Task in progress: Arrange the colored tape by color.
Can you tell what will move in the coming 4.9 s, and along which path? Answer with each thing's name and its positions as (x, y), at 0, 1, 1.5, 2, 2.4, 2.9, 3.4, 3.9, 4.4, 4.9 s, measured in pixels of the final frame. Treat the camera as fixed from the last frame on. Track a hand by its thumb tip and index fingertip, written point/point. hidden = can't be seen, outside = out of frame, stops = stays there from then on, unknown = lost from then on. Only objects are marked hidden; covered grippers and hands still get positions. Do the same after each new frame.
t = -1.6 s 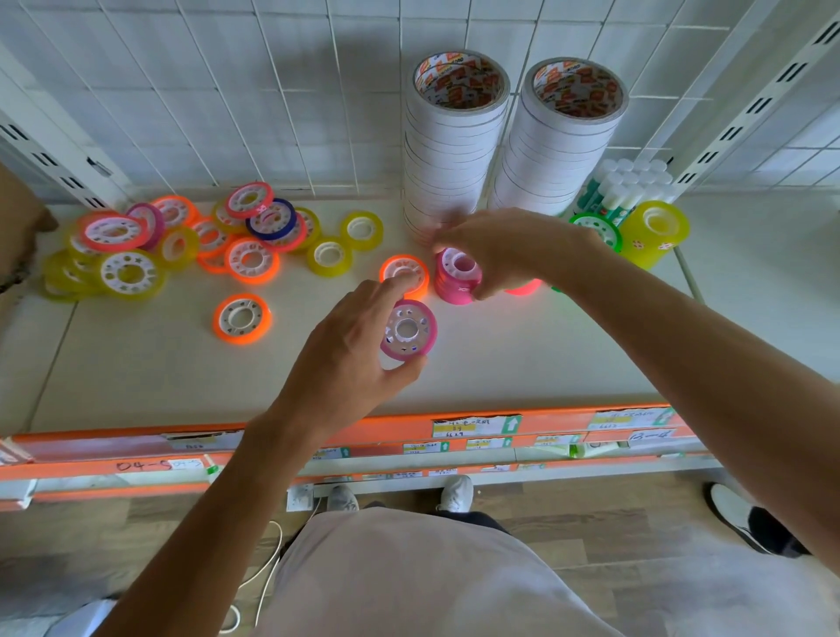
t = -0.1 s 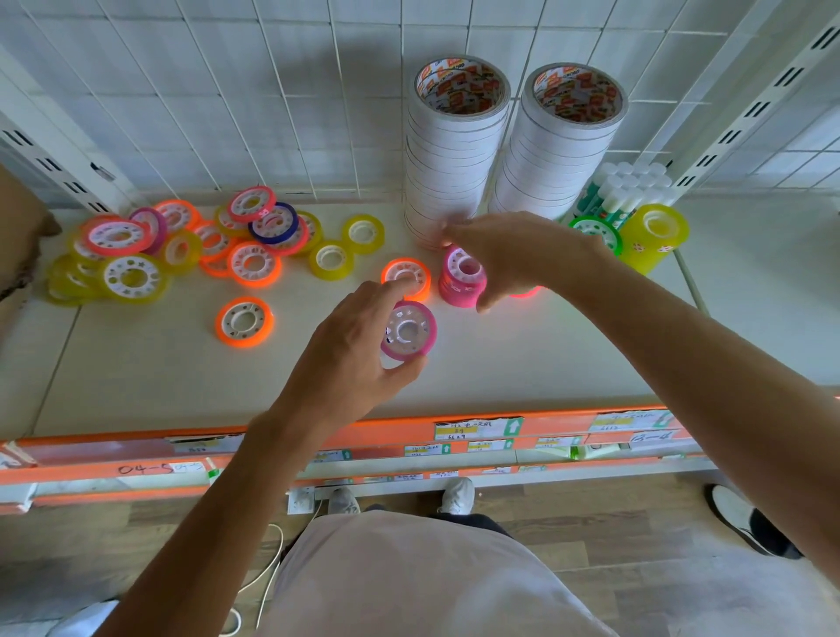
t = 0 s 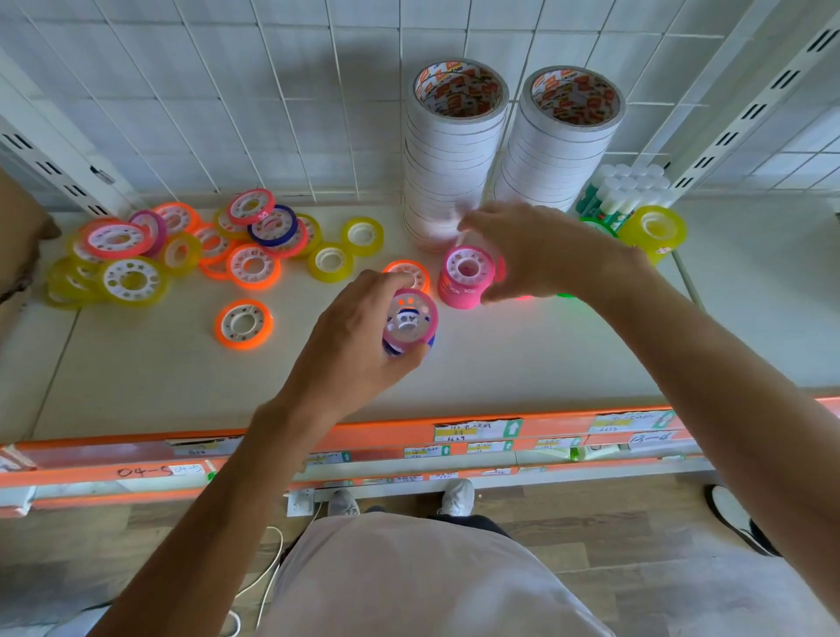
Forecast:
magenta tape roll: (409, 319) (471, 264) stops
orange tape roll: (243, 324) (243, 324) (243, 324) (243, 324) (243, 324) (243, 324) (243, 324) (243, 324) (243, 324) (222, 344)
left hand: (424, 346)/(413, 285) (482, 291)/(468, 248) (485, 292)/(467, 245) (484, 284)/(466, 244) (483, 292)/(466, 243) (490, 299)/(460, 246) (490, 300)/(457, 250) (427, 328)/(416, 262) (268, 373)/(250, 324) (231, 365)/(217, 324)
right hand: (483, 306)/(462, 229) (542, 337)/(546, 290) (534, 359)/(536, 315) (528, 367)/(528, 327) (524, 365)/(525, 328) (505, 368)/(506, 332) (506, 371)/(506, 336) (486, 355)/(484, 317) (302, 362)/(294, 320) (253, 307)/(242, 262)

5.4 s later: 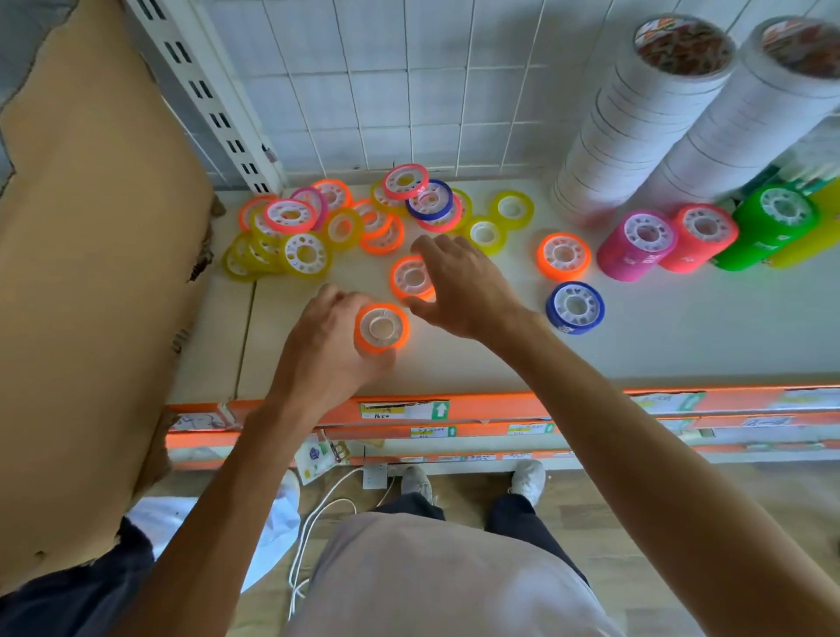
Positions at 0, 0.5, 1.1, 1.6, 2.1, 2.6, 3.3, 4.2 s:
orange tape roll: (381, 328) (496, 290) (526, 289) (521, 291) (521, 289) (531, 265) (575, 244) (571, 248)
orange tape roll: (413, 278) (570, 242) (570, 251) (570, 251) (562, 253) (587, 249) hidden hidden
left hand: (393, 353)/(374, 307) (513, 315)/(483, 273) (550, 312)/(513, 271) (545, 312)/(508, 271) (546, 311)/(510, 269) (558, 289)/(519, 249) (589, 262)/(560, 251) (583, 266)/(572, 222)
right hand: (406, 304)/(419, 254) (565, 277)/(568, 222) (575, 276)/(555, 227) (569, 278)/(552, 227) (550, 279)/(565, 242) (599, 262)/(617, 203) (667, 284)/(680, 235) (654, 300)/(669, 252)

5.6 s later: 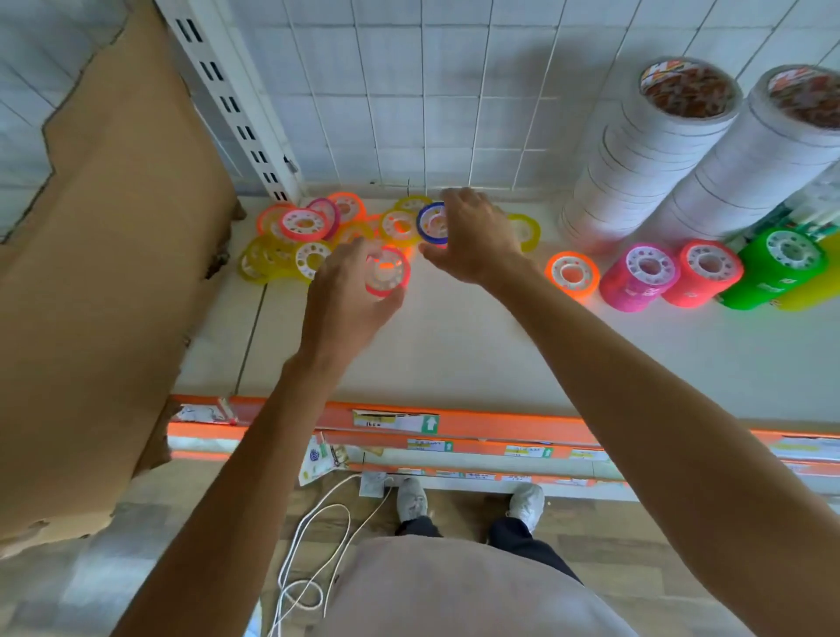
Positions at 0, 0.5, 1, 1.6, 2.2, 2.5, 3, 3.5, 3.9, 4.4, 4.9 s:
coral pink tape roll: (386, 271) (458, 333) (502, 354) (503, 355) (503, 355) (501, 354) (501, 354) (587, 299) (664, 259) (671, 256) (709, 255)
blue tape roll: (436, 222) (556, 324) (576, 331) (571, 335) stops
left hand: (401, 284)/(379, 265) (471, 353)/(453, 318) (513, 378)/(500, 337) (515, 377)/(501, 338) (517, 380)/(503, 337) (514, 378)/(501, 337) (517, 376)/(500, 336) (607, 326)/(587, 277) (686, 288)/(667, 238) (702, 283)/(677, 238) (742, 283)/(715, 237)
right hand: (425, 245)/(443, 201) (527, 345)/(563, 301) (550, 346)/(593, 305) (539, 343)/(584, 308) (534, 346)/(586, 309) (560, 378)/(575, 307) (545, 368)/(577, 320) (597, 374)/(634, 324) (654, 371)/(669, 338) (683, 380)/(684, 351) (688, 385)/(687, 361)

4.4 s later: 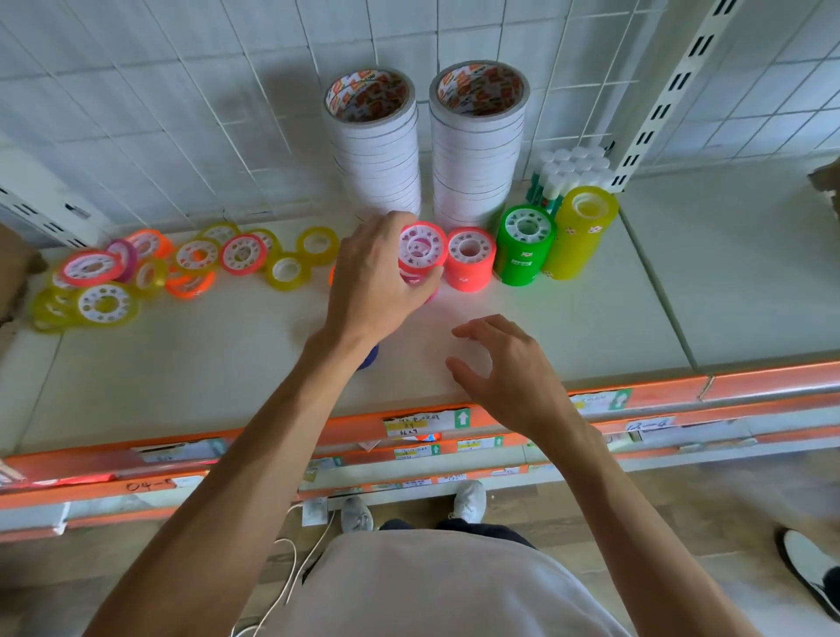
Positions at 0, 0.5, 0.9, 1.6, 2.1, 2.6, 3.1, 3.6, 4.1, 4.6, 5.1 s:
coral pink tape roll: (420, 247) (465, 240) (471, 243) (471, 243) (472, 241) (472, 241) (472, 241) (472, 241) (472, 241) hidden hidden
coral pink tape roll: (243, 253) (243, 253) (243, 253) (243, 253) (243, 253) (242, 256) (248, 297) (303, 309) (400, 274) (472, 237) (468, 238)
yellow tape roll: (197, 255) (197, 255) (197, 255) (197, 255) (197, 255) (197, 255) (201, 259) (220, 285) (288, 315) (366, 303) (377, 314)
left hand: (441, 268)/(414, 230) (488, 262)/(458, 223) (494, 261)/(460, 228) (488, 274)/(453, 227) (332, 327)/(314, 286) (181, 317)/(169, 283) (203, 280)/(193, 245) (237, 314)/(214, 264) (310, 339)/(284, 291) (387, 326)/(363, 281) (399, 334)/(373, 297)
right hand: (452, 362)/(457, 333) (462, 365)/(463, 342) (464, 363)/(464, 343) (465, 362)/(464, 344) (370, 345)/(365, 322) (217, 271)/(229, 229) (220, 322)/(228, 268) (267, 340)/(298, 282) (371, 300)/(400, 249) (458, 265)/(483, 214) (457, 260)/(474, 213)

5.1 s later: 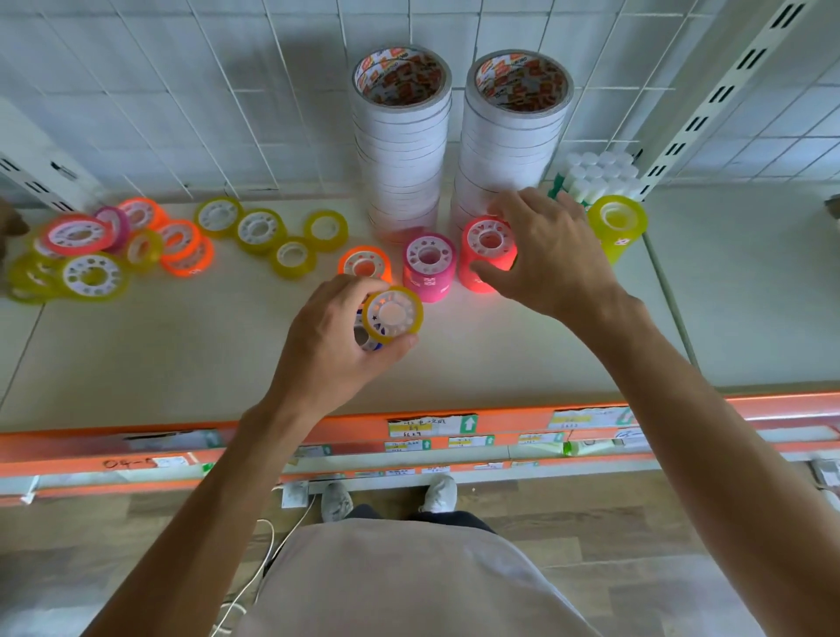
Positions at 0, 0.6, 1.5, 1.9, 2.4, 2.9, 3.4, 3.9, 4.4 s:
yellow tape roll: (391, 314) (387, 320) (501, 314) (604, 263) (396, 327) (428, 342) (423, 345) (363, 344) (363, 344)
yellow tape roll: (260, 230) (260, 230) (260, 230) (260, 230) (260, 230) (260, 230) (260, 230) (260, 230) (249, 282)
left hand: (413, 336)/(386, 294) (408, 341)/(384, 301) (505, 355)/(499, 276) (513, 319)/(515, 261) (327, 369)/(319, 326) (344, 400)/(340, 362) (314, 402)/(314, 363) (199, 330)/(199, 295) (224, 250)/(211, 212)
right hand: (476, 262)/(498, 214) (483, 268)/(490, 244) (507, 355)/(500, 320) (588, 299)/(599, 268) (394, 359)/(411, 324) (423, 368)/(452, 331) (423, 372)/(446, 325) (235, 257)/(256, 206) (222, 310)/(237, 257)

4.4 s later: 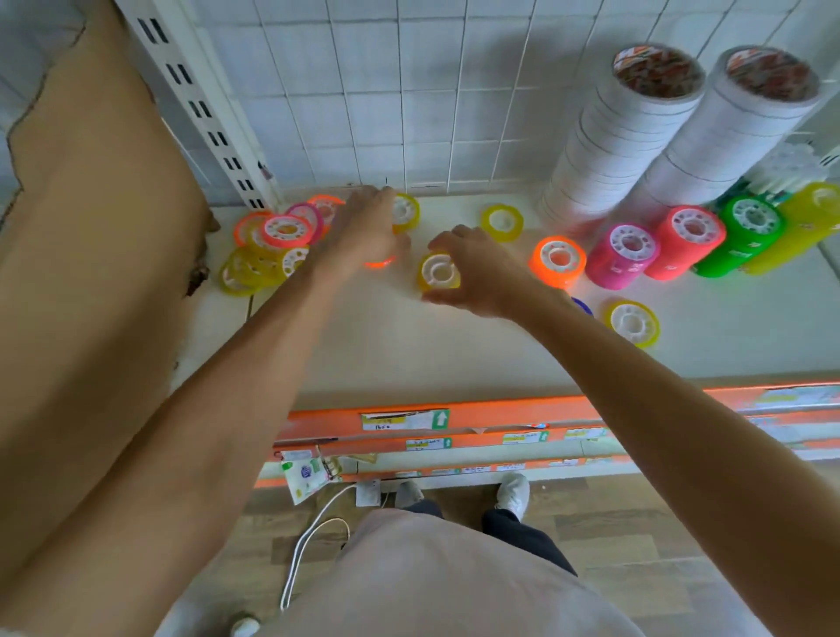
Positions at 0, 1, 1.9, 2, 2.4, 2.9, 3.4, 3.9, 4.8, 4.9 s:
yellow tape roll: (440, 272) (594, 292) (633, 319) (632, 319) (634, 321) (630, 321) hidden hidden hidden hidden
yellow tape roll: (399, 211) (511, 285) (627, 314) (622, 315) (619, 316) (633, 315) (666, 309) (653, 317) (647, 319) (646, 319)
left hand: (405, 243)/(388, 208) (523, 312)/(490, 263) (643, 339)/(597, 291) (636, 340)/(594, 293) (635, 340)/(592, 296) (647, 340)/(602, 297) (678, 333)/(637, 288) (661, 339)/(630, 302) (625, 331)/(598, 304) (621, 329)/(596, 303)
right hand: (426, 298)/(431, 248) (582, 324)/(590, 262) (627, 347)/(632, 293) (626, 348)/(630, 294) (630, 348)/(626, 295) (623, 350)/(626, 295) (666, 354)/(679, 298) (661, 356)/(671, 305) (632, 348)/(643, 293) (630, 347)/(642, 292)

